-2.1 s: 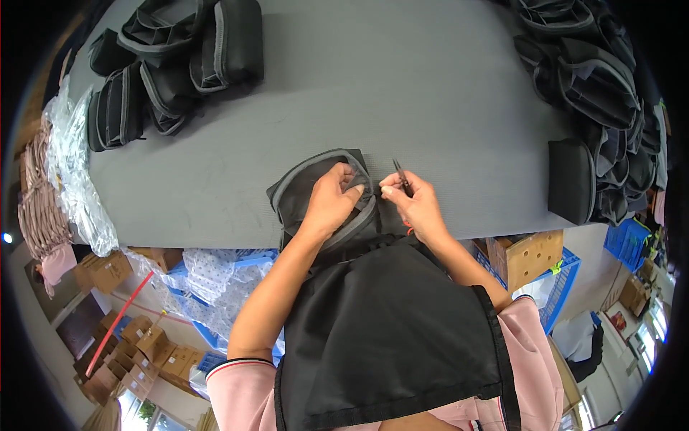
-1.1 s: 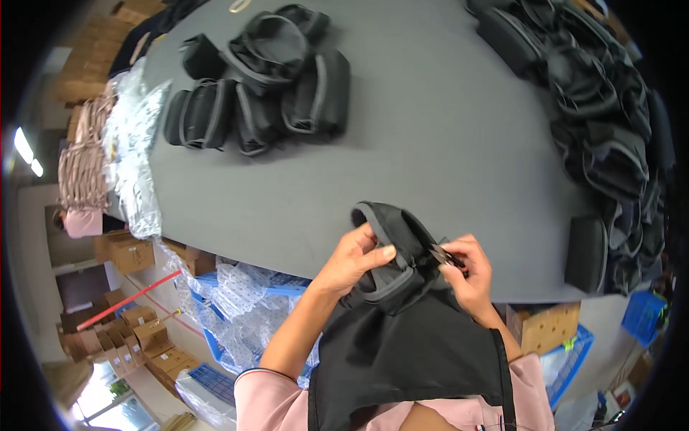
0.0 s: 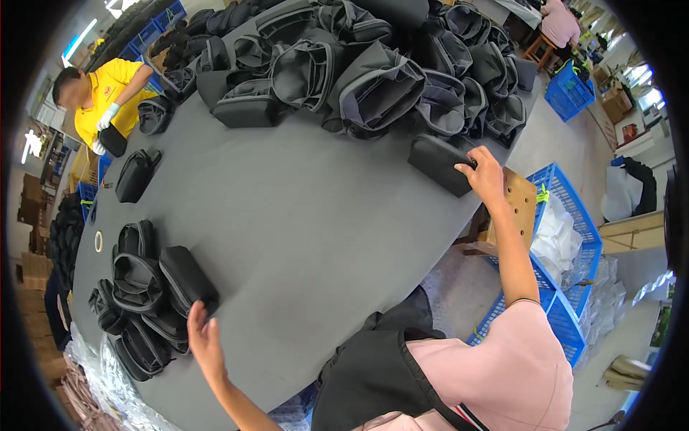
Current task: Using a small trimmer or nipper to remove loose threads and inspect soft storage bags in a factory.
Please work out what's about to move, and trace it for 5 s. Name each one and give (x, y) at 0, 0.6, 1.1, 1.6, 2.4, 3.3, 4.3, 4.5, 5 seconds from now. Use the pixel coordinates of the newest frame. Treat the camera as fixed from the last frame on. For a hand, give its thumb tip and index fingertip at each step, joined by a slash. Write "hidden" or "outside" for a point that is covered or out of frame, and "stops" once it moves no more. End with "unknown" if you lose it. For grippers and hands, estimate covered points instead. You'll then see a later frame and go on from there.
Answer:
thread snips with orange cord: (356, 290) (359, 325) (296, 265) (314, 284) (320, 285) (307, 300) (314, 292) (313, 290) (317, 311)
black pouch with grey trim: (441, 164) (313, 280) (308, 321) (268, 317) (281, 320) (276, 318) (279, 318) (281, 314) (283, 313)
left hand: (214, 323)/(198, 304) (319, 301)/(309, 294) (263, 314)/(300, 310) (304, 337)/(283, 318) (319, 309)/(309, 330) (301, 306)/(296, 310) (288, 304)/(298, 319) (294, 301)/(300, 320) (296, 296)/(303, 316)
right hand: (459, 169)/(470, 158) (357, 317)/(346, 316) (284, 277)/(284, 277) (297, 298)/(303, 299) (309, 299)/(315, 299) (317, 302)/(303, 291) (313, 297)/(305, 286) (317, 294)/(309, 285) (327, 311)/(314, 304)

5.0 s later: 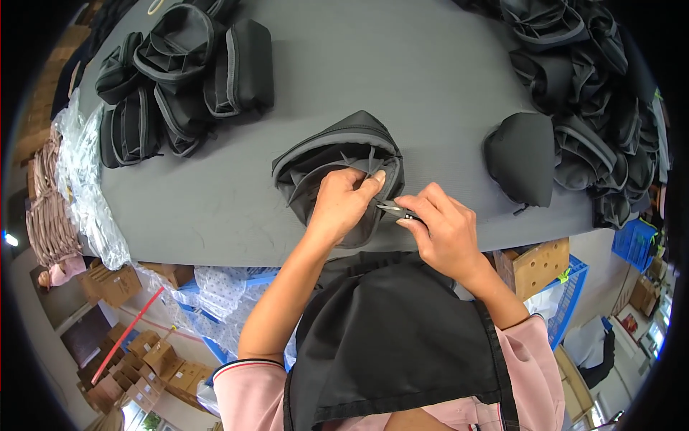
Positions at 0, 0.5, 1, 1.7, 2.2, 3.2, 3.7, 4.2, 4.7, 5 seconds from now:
thread snips with orange cord: (401, 211) (431, 207) (376, 183) (412, 208) (391, 230) (400, 227) (396, 229) (390, 201) (373, 170) (369, 143)
black pouch with grey trim: (338, 178) (344, 165) (314, 179) (333, 215) (333, 217) (343, 224) (345, 225) (331, 212) (316, 179) (320, 198)
left hand: (380, 174)/(365, 199) (384, 181)/(369, 187) (350, 213)/(328, 195) (376, 241)/(365, 218) (381, 248)/(365, 225) (350, 245)/(359, 225) (352, 249)/(360, 230) (325, 199)/(342, 184) (342, 176)/(343, 176) (359, 165)/(347, 169)
right hand: (407, 219)/(407, 203) (412, 212)/(409, 194) (375, 187)/(374, 186) (393, 212)/(398, 197) (399, 238)/(392, 221) (400, 237)/(395, 221) (397, 238)/(393, 219) (390, 214)/(391, 193) (355, 173)/(362, 160) (354, 156)/(354, 156)

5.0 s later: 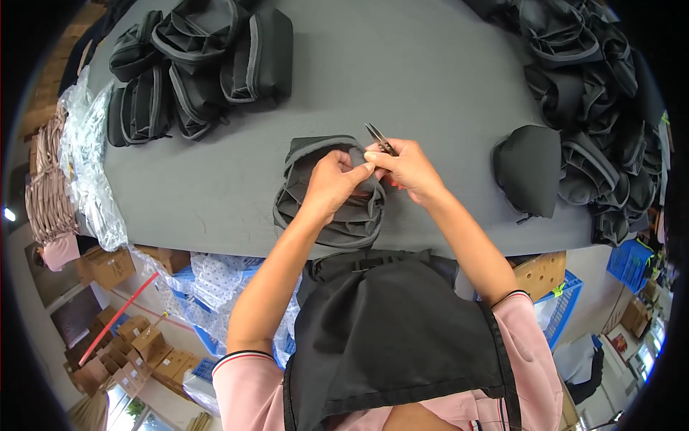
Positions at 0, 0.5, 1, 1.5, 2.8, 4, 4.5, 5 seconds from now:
thread snips with orange cord: (382, 143) (415, 202) (405, 197) (408, 181) (399, 180) (423, 179) (383, 161) (423, 175)
black pouch with grey trim: (329, 194) (341, 194) (341, 194) (342, 186) (340, 182) (339, 186) stops
left hand: (371, 164)/(357, 167) (382, 169)/(370, 168) (381, 168)/(368, 168) (393, 203)/(364, 186) (375, 167)/(361, 172) (376, 175)/(366, 175) (378, 184)/(364, 184) (386, 182)/(376, 173)
right hand: (367, 155)/(366, 155) (409, 204)/(415, 189) (407, 203)/(410, 189) (390, 186)/(397, 187) (412, 184)/(404, 171) (408, 185)/(415, 173) (377, 162)/(385, 158) (413, 179)/(419, 164)

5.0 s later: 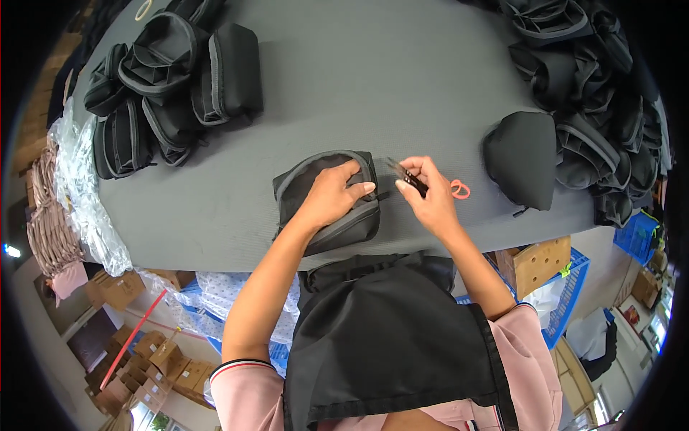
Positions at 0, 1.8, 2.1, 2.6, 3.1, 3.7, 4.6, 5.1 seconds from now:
thread snips with orange cord: (410, 178) (383, 219) (392, 220) (395, 219) (409, 221) (553, 198) (467, 198) (412, 190)
black pouch with grey trim: (326, 201) (334, 217) (333, 215) (334, 216) (335, 200) (104, 127) stops
black pouch with grey trim: (520, 159) (520, 159) (520, 159) (520, 159) (520, 159) (524, 158) (457, 137) (340, 157)
left hand: (372, 188)/(362, 179) (357, 201)/(359, 176) (352, 199)/(354, 175) (354, 200)/(356, 177) (316, 199)/(323, 172) (134, 130)/(105, 115) (443, 196)/(433, 158) (382, 213)/(372, 174)
right hand: (400, 182)/(405, 166) (386, 224)/(386, 208) (389, 225)/(391, 209) (389, 225)/(389, 211) (403, 235)/(401, 219) (551, 186)/(554, 178) (469, 188)/(458, 185) (396, 182)/(400, 178)

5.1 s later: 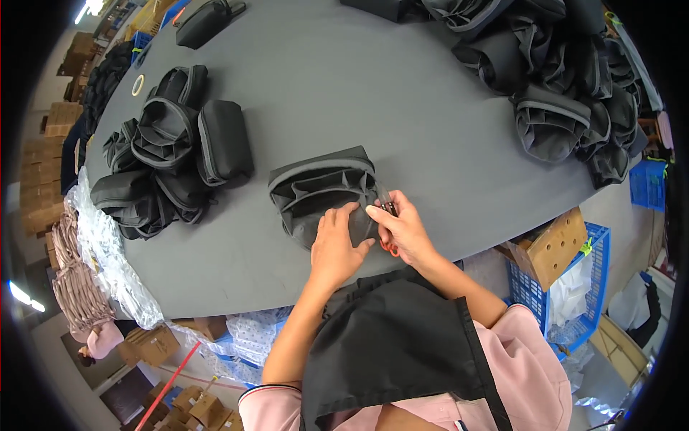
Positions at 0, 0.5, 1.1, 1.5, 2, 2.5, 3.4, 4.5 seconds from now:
thread snips with orange cord: (389, 210) (372, 206) (381, 215) (383, 213) (383, 215) (387, 220) (379, 213) (375, 219)
black pouch with grey trim: (323, 196) (307, 212) (308, 213) (313, 211) stops
left hand: (367, 237)/(350, 204) (343, 210)/(333, 237) (348, 214)/(345, 225) (354, 213)/(348, 223) (360, 217)/(348, 234) (356, 213)/(344, 229) (351, 210)/(348, 222) (350, 210)/(347, 223)
right hand: (372, 207)/(377, 203) (352, 218)/(355, 210) (377, 221)/(379, 201) (385, 220)/(384, 204) (393, 220)/(385, 206) (382, 227)/(380, 211) (383, 222)/(382, 205) (380, 225)/(379, 212)

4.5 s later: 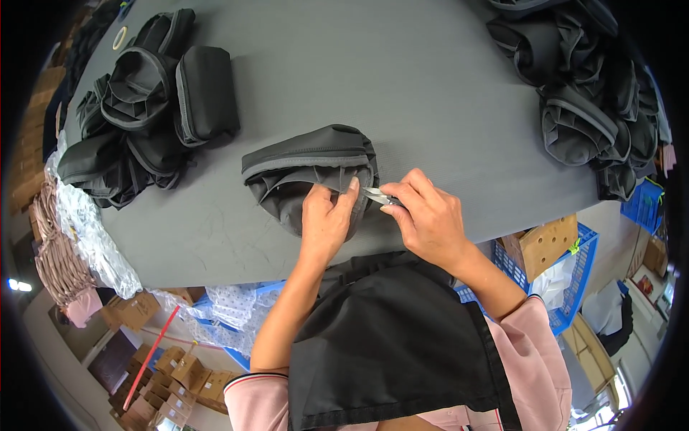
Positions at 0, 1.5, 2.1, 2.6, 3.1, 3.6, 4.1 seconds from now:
thread snips with orange cord: (384, 198) (385, 196) (383, 192) (396, 195) (383, 188) (385, 169) (372, 173)
left hand: (353, 182)/(346, 195) (349, 176)/(347, 172) (353, 176)/(352, 173) (349, 170)/(346, 173) (335, 178)/(339, 175) (338, 171)/(332, 186) (355, 211)/(320, 180)
right hand: (390, 206)/(390, 191) (386, 206)/(393, 188) (385, 203)/(391, 188) (390, 196)/(392, 185) (377, 192)/(377, 181) (369, 178)/(370, 155) (357, 182)/(361, 176)

